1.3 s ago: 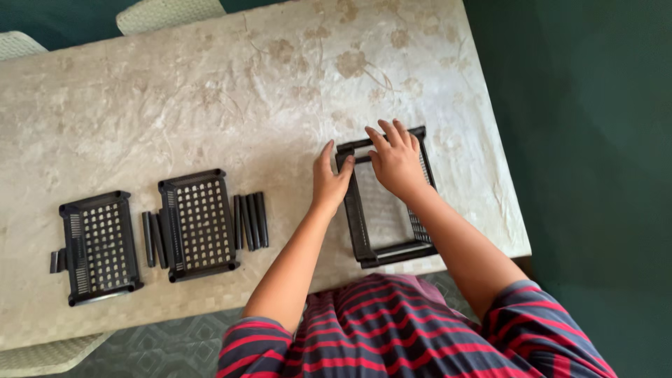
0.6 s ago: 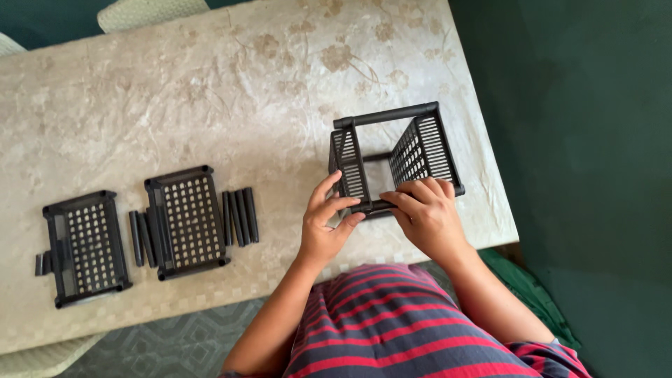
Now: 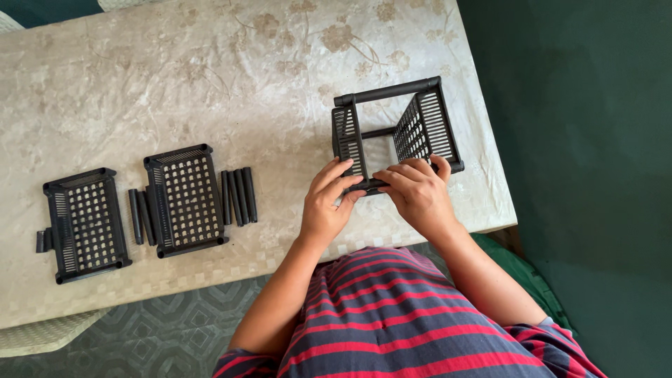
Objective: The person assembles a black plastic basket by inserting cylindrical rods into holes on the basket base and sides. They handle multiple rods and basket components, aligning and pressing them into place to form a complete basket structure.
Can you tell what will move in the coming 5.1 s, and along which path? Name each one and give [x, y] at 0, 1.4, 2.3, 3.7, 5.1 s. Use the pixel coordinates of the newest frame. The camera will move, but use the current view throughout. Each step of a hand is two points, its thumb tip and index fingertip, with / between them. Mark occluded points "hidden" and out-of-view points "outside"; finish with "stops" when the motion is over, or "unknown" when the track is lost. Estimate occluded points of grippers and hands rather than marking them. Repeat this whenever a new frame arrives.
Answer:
black plastic basket tray: [349, 145] [350, 152] [352, 174] [331, 133] [273, 186]
black plastic basket tray: [428, 131] [439, 122] [434, 133] [408, 102] [365, 146]
long black plastic rod: [388, 91] [367, 87] [365, 131] [367, 142] [346, 206]
long black plastic rod: [376, 183] [392, 175] [399, 203] [379, 191] hidden
long black plastic rod: hidden [387, 176] [374, 159] [359, 118] [328, 123]
long black plastic rod: [378, 133] [366, 118] [365, 98] [354, 63] [327, 99]
left hand: [362, 193]/[358, 179] [345, 108]/[345, 103] [352, 150]/[349, 140] [351, 165]/[344, 152] [264, 217]/[249, 196]
right hand: [382, 186]/[377, 174] [373, 101]/[364, 90] [371, 146]/[367, 132] [378, 151]/[368, 142] [314, 215]/[320, 176]

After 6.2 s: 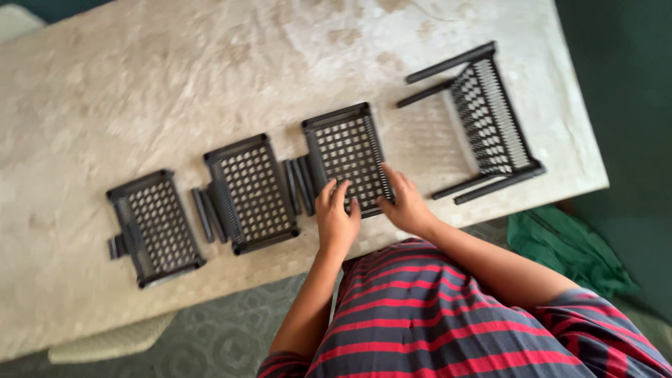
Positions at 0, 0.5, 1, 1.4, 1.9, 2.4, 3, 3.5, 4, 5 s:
black plastic basket tray: [349, 161] [317, 157] stops
black plastic basket tray: [491, 119] [491, 119] [530, 100] [538, 140] [509, 137] [505, 135] [500, 136] [501, 144] [495, 138] [507, 91]
long black plastic rod: [491, 188] [491, 188] [529, 121] [545, 95] [533, 79] [525, 79] [450, 76] [373, 133] [488, 107] [488, 107]
long black plastic rod: [460, 187] [460, 187] [523, 183] [522, 201] [487, 192] [481, 190] [477, 190] [480, 199] [475, 196] [494, 145]
long black plastic rod: [424, 93] [424, 93] [466, 111] [500, 177] [497, 182] [507, 178] [519, 172] [537, 175] [622, 127] [622, 127]
long black plastic rod: [443, 66] [443, 66] [464, 51] [467, 86] [471, 122] [467, 121] [444, 128] [443, 134] [440, 127] [450, 95]
left hand: [354, 199]/[346, 182] [438, 201]/[430, 168] [456, 148]/[452, 130] [465, 121]/[456, 99] [469, 102]/[463, 93] [465, 104]/[453, 96] [407, 109]/[400, 106] [363, 149]/[362, 148] [459, 172]/[442, 163] [509, 159]/[505, 127]
right hand: [380, 197]/[385, 161] [482, 172]/[481, 141] [514, 127]/[513, 104] [518, 102]/[514, 82] [498, 94]/[492, 78] [498, 94]/[494, 74] [496, 93]/[493, 72] [498, 100]/[494, 78] [512, 140]/[521, 97] [518, 96]/[507, 92]

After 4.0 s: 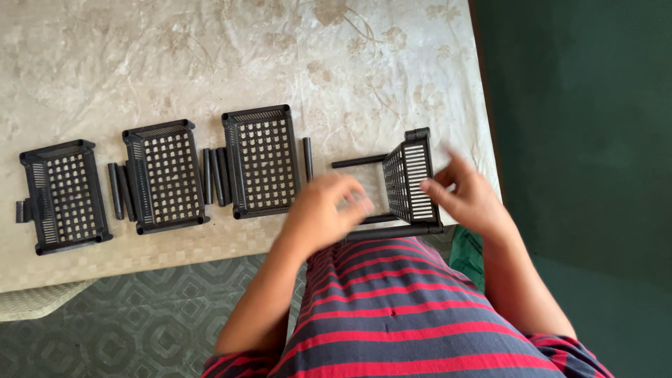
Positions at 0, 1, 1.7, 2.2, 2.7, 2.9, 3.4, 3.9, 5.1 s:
black plastic basket tray: [413, 181] [429, 139] [443, 143] [443, 143] [445, 125] [456, 120] [460, 131] [451, 129] [428, 136]
long black plastic rod: [378, 233] [417, 189] [331, 171] [324, 155] [337, 174] stops
long black plastic rod: [378, 218] [378, 218] [378, 218] [378, 218] [430, 208] [502, 228] [545, 231] [513, 217] [348, 167]
long black plastic rod: [358, 161] [379, 131] [383, 133] [383, 133] [387, 148] [400, 167] hidden hidden [402, 209]
left hand: [367, 207]/[355, 195] [414, 204]/[415, 173] [335, 161]/[324, 158] [341, 160]/[327, 144] [390, 204]/[390, 189] [413, 209]/[412, 194] [437, 208]/[432, 189] [441, 207]/[434, 195] [350, 173]/[337, 165]
right hand: [426, 186]/[442, 146] [439, 145]/[434, 139] [434, 181]/[434, 159] [412, 232]/[416, 229] [428, 190]/[430, 181] [455, 171]/[453, 165] [470, 162]/[455, 163] [467, 170]/[454, 175] [453, 193]/[462, 169]

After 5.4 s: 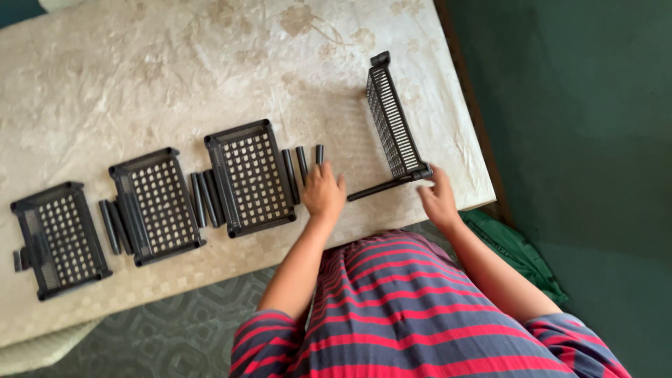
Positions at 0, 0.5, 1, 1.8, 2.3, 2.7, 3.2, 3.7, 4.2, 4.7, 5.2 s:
black plastic basket tray: [394, 119] [403, 128] [408, 125] [418, 115] [420, 113] [422, 114] [423, 115] [420, 123] [398, 134] [383, 143] [370, 141]
long black plastic rod: [319, 158] [321, 179] stops
long black plastic rod: [373, 190] [397, 198] [398, 176] [394, 170] [392, 169] [394, 174] [352, 177] [337, 149] [341, 154] [332, 177] [332, 177]
left hand: [342, 176]/[329, 165] [384, 196]/[376, 175] [397, 187]/[390, 163] [438, 172]/[436, 155] [434, 171]/[431, 156] [434, 176]/[433, 155] [359, 157]/[344, 151] [350, 158]/[337, 143] [355, 168]/[345, 160] [375, 184]/[356, 171] [363, 185]/[349, 177]
right hand: [420, 185]/[429, 162] [430, 160]/[428, 161] [426, 126]/[414, 133] [446, 143]/[453, 161] [451, 142]/[455, 114] [454, 143]/[456, 115] [450, 139]/[441, 132] [449, 150]/[440, 140] [447, 178]/[437, 171] [429, 188]/[416, 180] [421, 184]/[406, 181]

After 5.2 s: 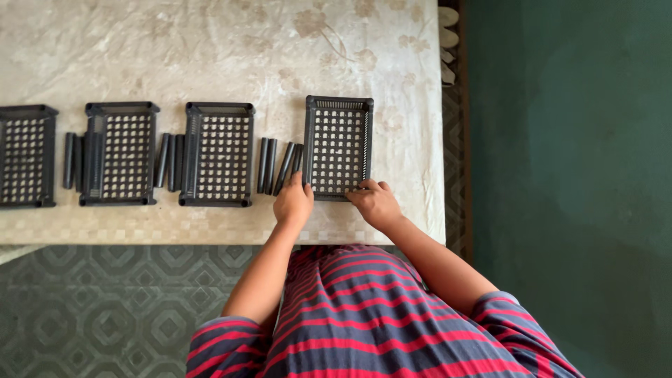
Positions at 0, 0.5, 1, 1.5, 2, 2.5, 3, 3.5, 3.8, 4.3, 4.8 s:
black plastic basket tray: [25, 156] [25, 156] [25, 156] [25, 156] [25, 156] [25, 156] [19, 148] [5, 150] [25, 154] [20, 143] [49, 148]
left hand: [308, 186]/[299, 174] [292, 222]/[279, 211] [178, 281]/[171, 271] [27, 297]/[24, 285] outside outside outside outside outside outside outside
right hand: [360, 201]/[349, 194] [326, 200]/[328, 200] [197, 273]/[215, 277] [66, 269]/[89, 274] outside outside outside outside outside outside outside

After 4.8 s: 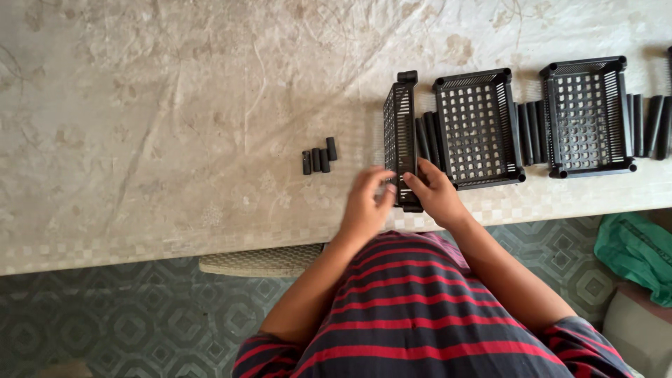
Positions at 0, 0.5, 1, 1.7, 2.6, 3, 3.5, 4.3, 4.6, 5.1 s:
black plastic basket tray: [402, 142] [397, 140] [393, 125] [388, 130] [387, 129] [391, 131] [390, 132] [396, 124] [403, 128] [393, 122]
short black plastic peg: [332, 149] [330, 150] [380, 186] [390, 202] [393, 202] [393, 202] [394, 203] stops
left hand: [391, 189]/[388, 175] [336, 156]/[323, 151] [382, 196]/[383, 179] [394, 208]/[389, 193] [400, 202]/[395, 193] [397, 206]/[390, 192] [394, 208]/[385, 194] [397, 203]/[391, 193] [404, 211]/[392, 194] [394, 194]/[385, 215]
right hand: [406, 176]/[402, 168] [416, 173]/[408, 169] [406, 157]/[398, 148] [401, 159]/[391, 150] [401, 157]/[392, 149] [403, 156]/[394, 151] [405, 158]/[396, 152] [413, 155]/[407, 143] [419, 152]/[414, 147] [408, 156]/[404, 148]

